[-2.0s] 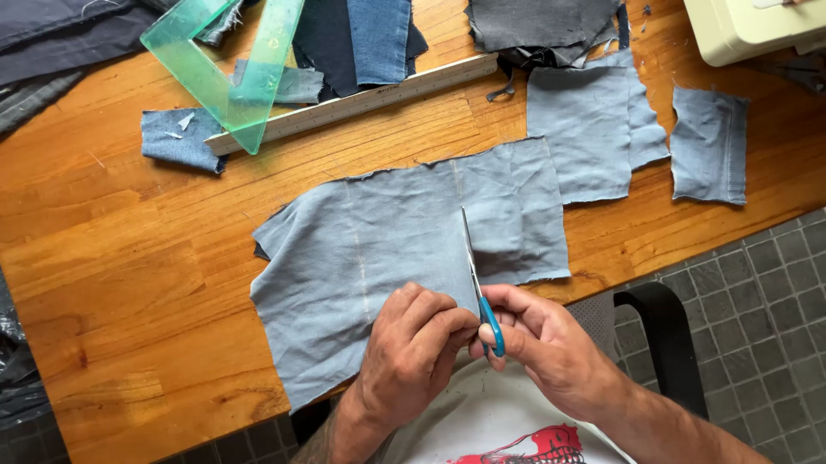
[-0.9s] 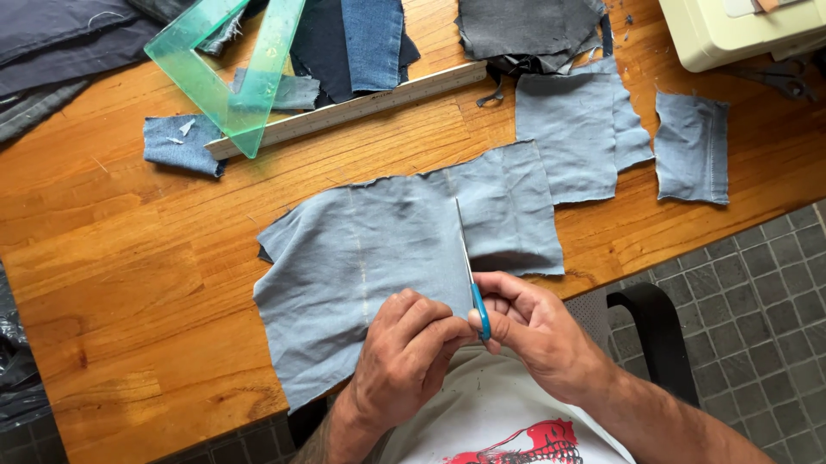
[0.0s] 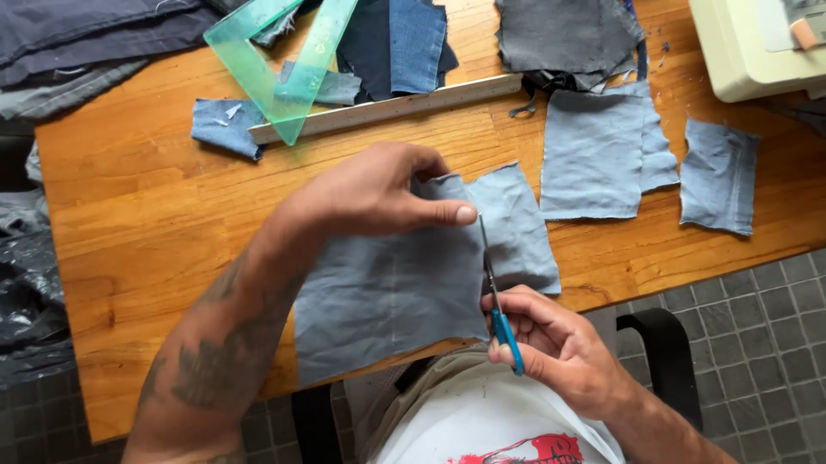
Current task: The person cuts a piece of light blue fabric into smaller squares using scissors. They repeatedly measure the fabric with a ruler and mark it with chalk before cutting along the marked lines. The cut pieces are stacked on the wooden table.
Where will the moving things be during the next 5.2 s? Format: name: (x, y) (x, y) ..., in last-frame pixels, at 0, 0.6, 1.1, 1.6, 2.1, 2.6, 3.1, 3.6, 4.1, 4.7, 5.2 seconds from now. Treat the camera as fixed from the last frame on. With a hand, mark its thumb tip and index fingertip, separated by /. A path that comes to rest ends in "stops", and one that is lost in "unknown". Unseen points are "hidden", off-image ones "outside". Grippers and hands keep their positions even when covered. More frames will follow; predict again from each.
blue-handled scissors: (496, 304) (494, 286) (494, 289) (492, 285) (488, 278) (491, 273) (491, 269) (490, 266) (485, 272) (479, 260) (597, 279)
large light blue fabric piece: (400, 277) (402, 275) (408, 275) (408, 278) (400, 288) (401, 283) (403, 284) (403, 282) (402, 291) (401, 291) (498, 280)
left hand: (472, 217)/(440, 184) (475, 235)/(492, 195) (478, 231)/(498, 186) (477, 237)/(497, 188) (474, 248)/(497, 191) (476, 211)/(475, 174) (477, 212)/(481, 167) (477, 219)/(487, 173) (468, 231)/(470, 213) (467, 241)/(477, 223) (598, 190)/(545, 172)
right hand: (500, 351)/(482, 304) (502, 338)/(483, 289) (488, 342)/(478, 293) (492, 338)/(477, 292) (492, 332)/(471, 281) (492, 326)/(477, 275) (494, 322)/(478, 278) (491, 318)/(475, 276) (495, 327)/(470, 279) (481, 314)/(469, 269) (595, 338)/(582, 275)

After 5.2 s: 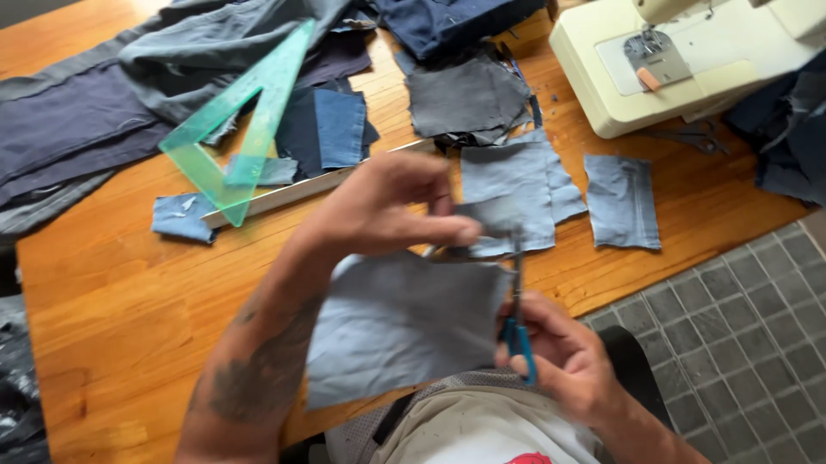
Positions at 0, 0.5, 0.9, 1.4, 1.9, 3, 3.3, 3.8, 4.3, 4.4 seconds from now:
blue-handled scissors: (516, 309) (548, 267) (541, 263) (453, 408) (422, 421) (407, 401) (409, 398) (410, 391) (402, 379) (404, 382)
large light blue fabric piece: (407, 325) (407, 325) (395, 304) (333, 295) (312, 314) (313, 307) (316, 306) stops
light blue fabric rectangle: (488, 222) (511, 164) (511, 175) stops
left hand: (477, 236)/(435, 226) (479, 178)/(472, 133) (357, 244)/(345, 242) (392, 369)/(373, 363) (378, 367)/(374, 367) (372, 377)/(375, 370) (373, 379)/(376, 371) (379, 385)/(378, 377) stops
right hand: (519, 366)/(506, 307) (541, 307)/(537, 271) (551, 311)/(547, 259) (471, 454)/(441, 416) outside/(411, 426) (418, 447)/(400, 406) (420, 444)/(401, 404) (420, 438)/(404, 399) (414, 425)/(398, 392) (417, 429)/(400, 392)

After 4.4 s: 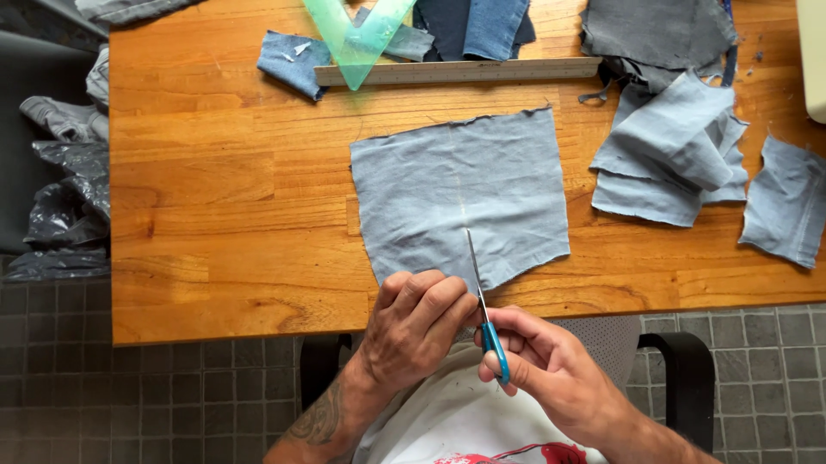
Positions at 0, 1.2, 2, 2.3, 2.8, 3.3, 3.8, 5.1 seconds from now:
large light blue fabric piece: (461, 200) (460, 212) (453, 219) (453, 222) (466, 238) (466, 247) (459, 240) (453, 244)
left hand: (474, 302)/(472, 298) (466, 328)/(478, 318) (467, 337)/(479, 334) (470, 344)/(474, 342) (426, 258)/(423, 263) (439, 211)/(420, 203) (458, 240)/(452, 184) (468, 252)/(479, 166)
right hand: (492, 362)/(473, 321) (491, 343)/(469, 312) (493, 349)/(475, 320) (493, 337)/(470, 315) (503, 362)/(480, 321) (499, 356)/(475, 321) (506, 363)/(480, 316) (503, 353)/(474, 303)

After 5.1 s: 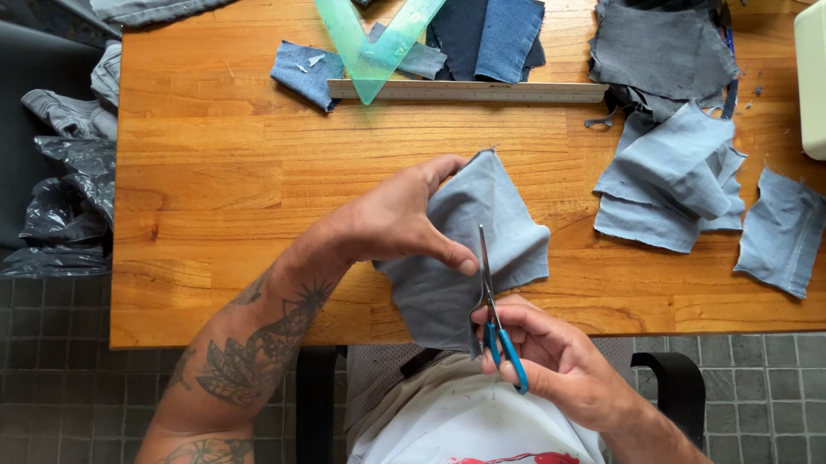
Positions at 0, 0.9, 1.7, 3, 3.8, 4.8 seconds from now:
blue-handled scissors: (493, 313) (489, 308) (490, 314) (485, 316) (492, 313) (507, 324)
large light blue fabric piece: (458, 258) (453, 265) (453, 274) (445, 293) (446, 299) (447, 311)
left hand: (474, 267)/(487, 183) (479, 289)/(487, 191) (474, 265)/(488, 172) (476, 299)/(499, 181) (481, 286)/(506, 178) (493, 305)/(492, 287)
right hand: (505, 368)/(476, 317) (498, 364)/(475, 314) (503, 368)/(479, 317) (495, 367)/(473, 325) (505, 369)/(483, 326) (528, 383)/(503, 333)

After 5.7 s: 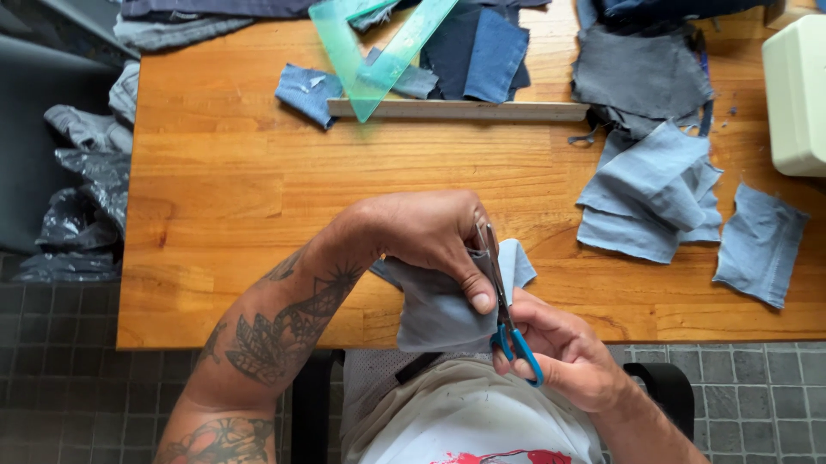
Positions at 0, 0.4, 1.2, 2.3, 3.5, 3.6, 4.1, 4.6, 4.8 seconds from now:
blue-handled scissors: (502, 309) (528, 265) (553, 96) (541, 47) stops
large light blue fabric piece: (439, 307) (448, 292) (404, 227) (454, 172) (460, 216) (458, 219) (465, 207) (449, 232) (441, 230)
long white ruler: (458, 111) (458, 111) (458, 111) (458, 111) (458, 111) (459, 106) (456, 108) (438, 201) (465, 224)
left hand: (490, 312)/(495, 299) (486, 268)/(472, 249) (443, 178)/(505, 92) (459, 100)/(465, 100) (392, 219)/(370, 227) (389, 221)/(368, 228) (469, 259)/(465, 220) (487, 334)/(475, 266) (417, 297)/(410, 275)
right hand: (522, 368)/(512, 312) (528, 320)/(508, 276) (568, 142)/(561, 111) (501, 198)/(482, 125) (548, 165)/(540, 126) (548, 161)/(541, 122) (533, 105)/(526, 91) (535, 222)/(528, 214) (545, 241)/(541, 235)

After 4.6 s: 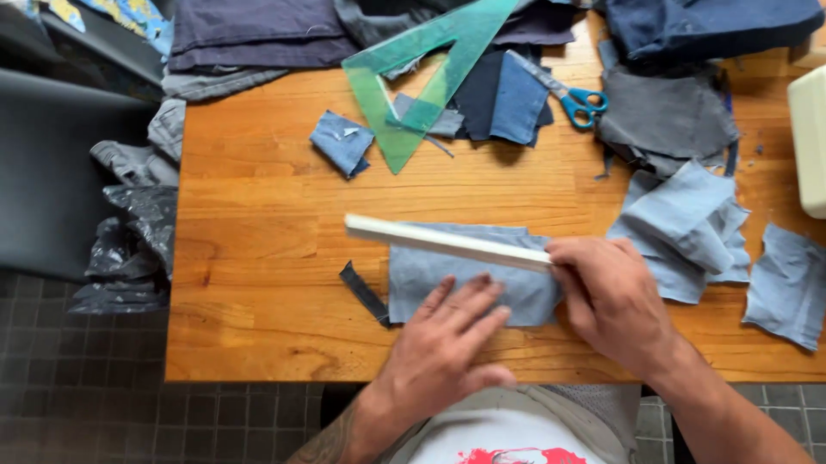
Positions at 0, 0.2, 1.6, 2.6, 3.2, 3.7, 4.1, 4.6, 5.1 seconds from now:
long white ruler: (465, 246) (491, 267) (520, 276) (499, 239) (497, 238) (495, 230) (485, 281) (483, 310) (498, 316)
small orange chalk: hidden hidden hidden (473, 206) (475, 216) (491, 196) (493, 253) (490, 285) (480, 291)
left hand: (514, 377)/(501, 308) (446, 341)/(439, 318) (397, 274)/(389, 266) (383, 254)/(378, 251) (383, 254)/(379, 250) (383, 261)/(381, 258) (373, 291)/(373, 288) (373, 287)/(373, 285) (376, 285)/(378, 282)
right hand: (560, 267)/(552, 260) (569, 285)/(565, 279) unknown

